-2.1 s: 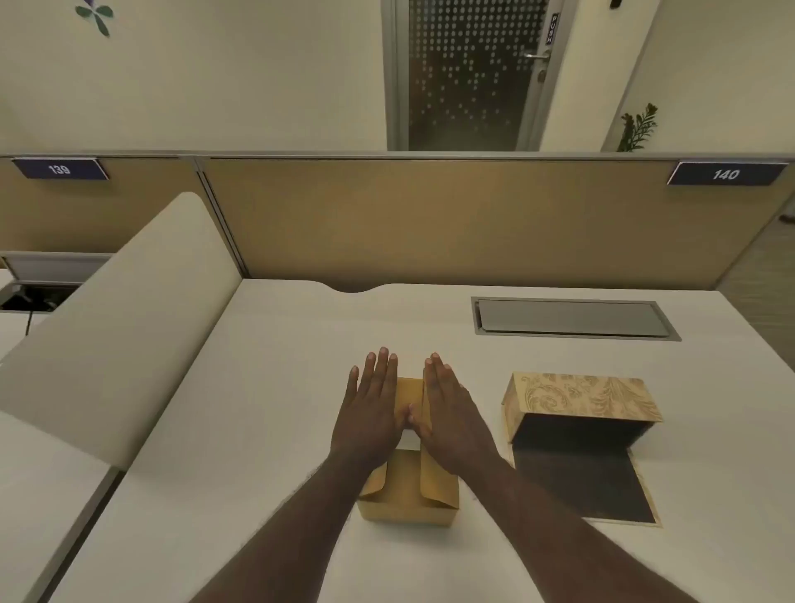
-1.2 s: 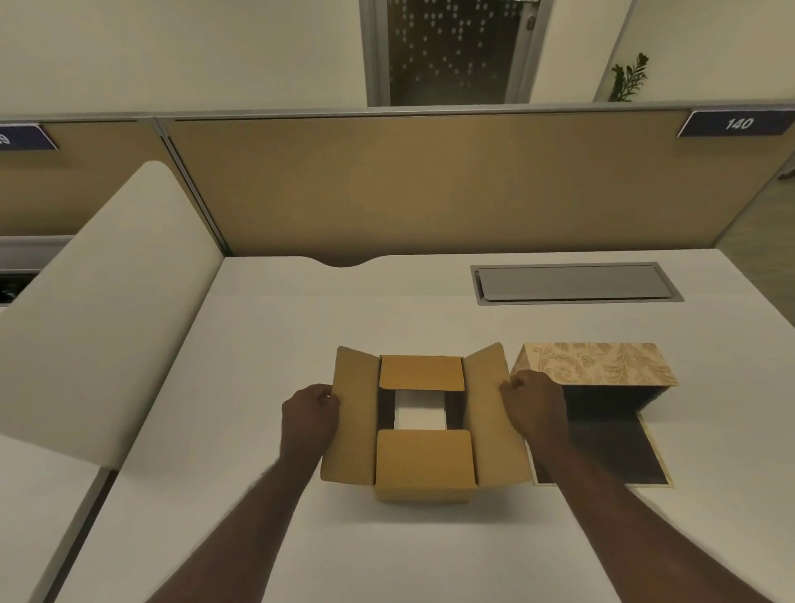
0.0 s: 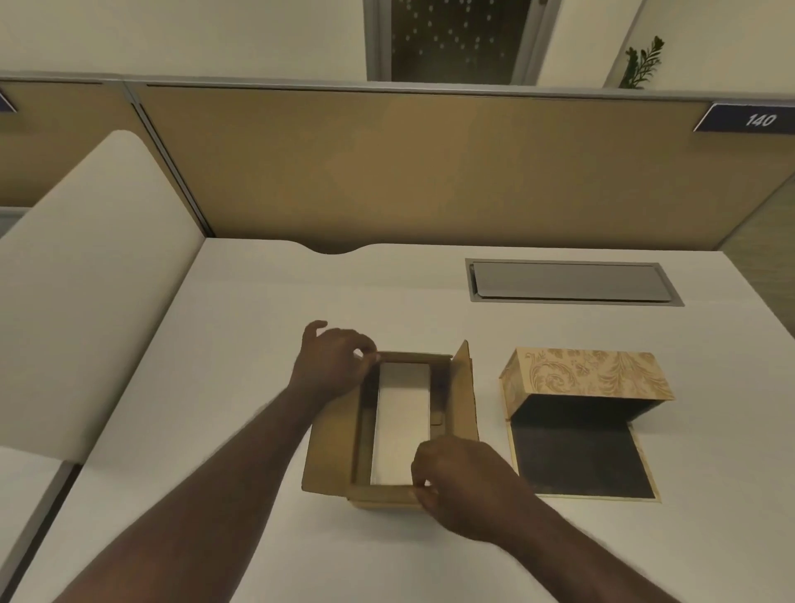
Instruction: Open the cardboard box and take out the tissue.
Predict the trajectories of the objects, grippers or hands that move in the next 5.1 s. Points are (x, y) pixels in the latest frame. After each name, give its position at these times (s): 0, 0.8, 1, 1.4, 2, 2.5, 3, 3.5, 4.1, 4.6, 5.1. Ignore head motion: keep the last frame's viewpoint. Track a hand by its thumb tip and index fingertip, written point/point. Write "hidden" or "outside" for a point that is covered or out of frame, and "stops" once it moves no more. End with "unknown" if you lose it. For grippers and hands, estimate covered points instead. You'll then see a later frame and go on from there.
stack of white tissues: (401, 424) (401, 424) (401, 424) (404, 431) (405, 433) (409, 432) (407, 431) (408, 431) (408, 427) (413, 409) (409, 401)
left hand: (374, 346)/(371, 346) (390, 345)/(372, 308) (400, 375)/(375, 337) (405, 410)/(386, 407) (409, 403)/(396, 428) (420, 405)/(394, 428) (423, 406)/(407, 431) (407, 391)/(399, 425) (409, 387)/(414, 413) (405, 374)/(416, 392) (397, 363)/(411, 375)
right hand: (413, 490)/(411, 489) (390, 476)/(396, 433) (406, 432)/(434, 406) (411, 418)/(428, 425) (416, 415)/(423, 430) (419, 416)/(426, 430) (420, 416)/(427, 430) (423, 410)/(432, 424) (422, 407)/(426, 418) (423, 382)/(430, 391) (420, 371)/(412, 378)

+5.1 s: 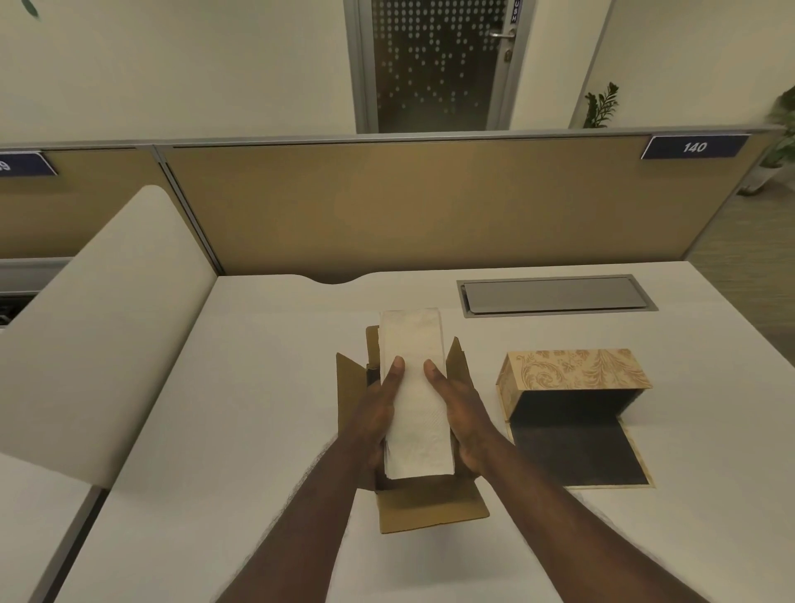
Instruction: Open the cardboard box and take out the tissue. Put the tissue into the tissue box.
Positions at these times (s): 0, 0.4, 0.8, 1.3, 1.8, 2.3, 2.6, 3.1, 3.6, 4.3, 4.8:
stack of white tissues: (415, 393) (430, 370) (500, 347) (579, 384) (607, 447) (607, 462) (603, 459) (594, 447) (594, 441) (586, 433) (583, 427)
left hand: (402, 361)/(415, 375) (409, 332)/(424, 340) (480, 308)/(494, 322) (572, 343)/(579, 361) (616, 408)/(614, 436) (614, 473)/(593, 474) (588, 468)/(559, 465) (561, 438)/(521, 427) (562, 431)/(546, 435) (554, 420)/(536, 433) (551, 412)/(531, 419)
right hand: (422, 366)/(416, 375) (437, 345)/(435, 347) (507, 327)/(497, 329) (596, 347)/(571, 349) (619, 405)/(598, 401) (627, 423)/(613, 419) (636, 429)/(625, 427) (638, 439)/(630, 438) (635, 438)/(624, 435) (627, 433)/(622, 430) (623, 428)/(622, 425)

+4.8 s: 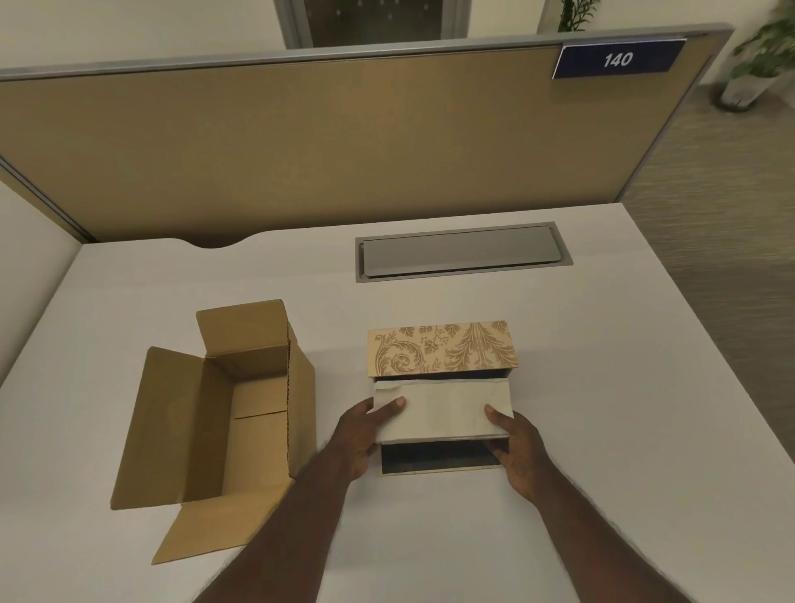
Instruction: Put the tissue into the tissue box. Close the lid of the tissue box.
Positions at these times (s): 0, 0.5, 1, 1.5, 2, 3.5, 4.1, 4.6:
floral patterned tissue box: (441, 377) (441, 377) (441, 377) (439, 374) (438, 377) (446, 407) (450, 417) (450, 423)
left hand: (404, 399)/(393, 403) (407, 407)/(400, 409) (409, 406)/(371, 395) (410, 413)/(362, 336) (412, 411)/(370, 331) (416, 440)/(373, 386) (413, 467)/(391, 423) (407, 474)/(393, 435)
right hand: (485, 411)/(486, 407) (486, 402)/(488, 405) (482, 399)/(501, 396) (478, 400)/(502, 317) (475, 397)/(496, 326) (472, 435)/(509, 375) (484, 461)/(502, 420) (490, 471)/(502, 434)

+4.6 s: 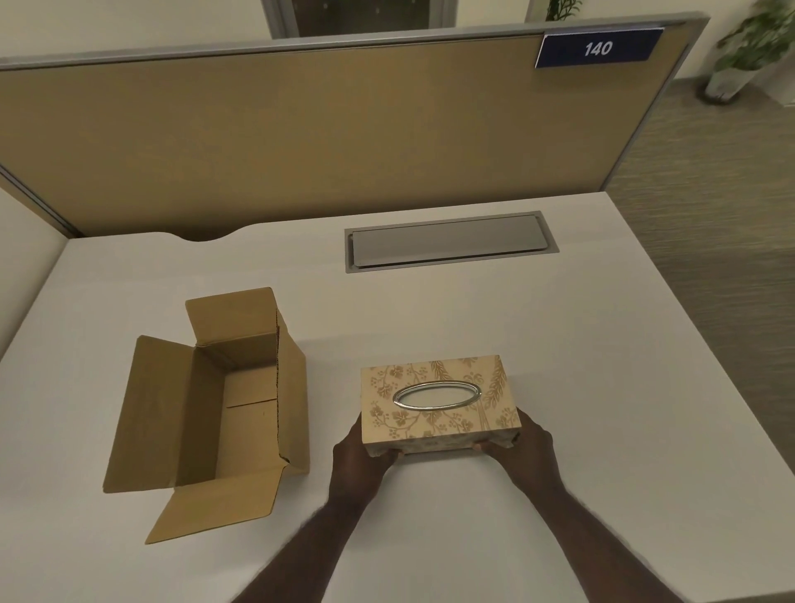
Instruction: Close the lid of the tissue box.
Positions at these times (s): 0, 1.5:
left hand: (398, 455)/(383, 418) (409, 420)/(357, 371)
right hand: (478, 451)/(489, 415) (467, 418)/(508, 364)

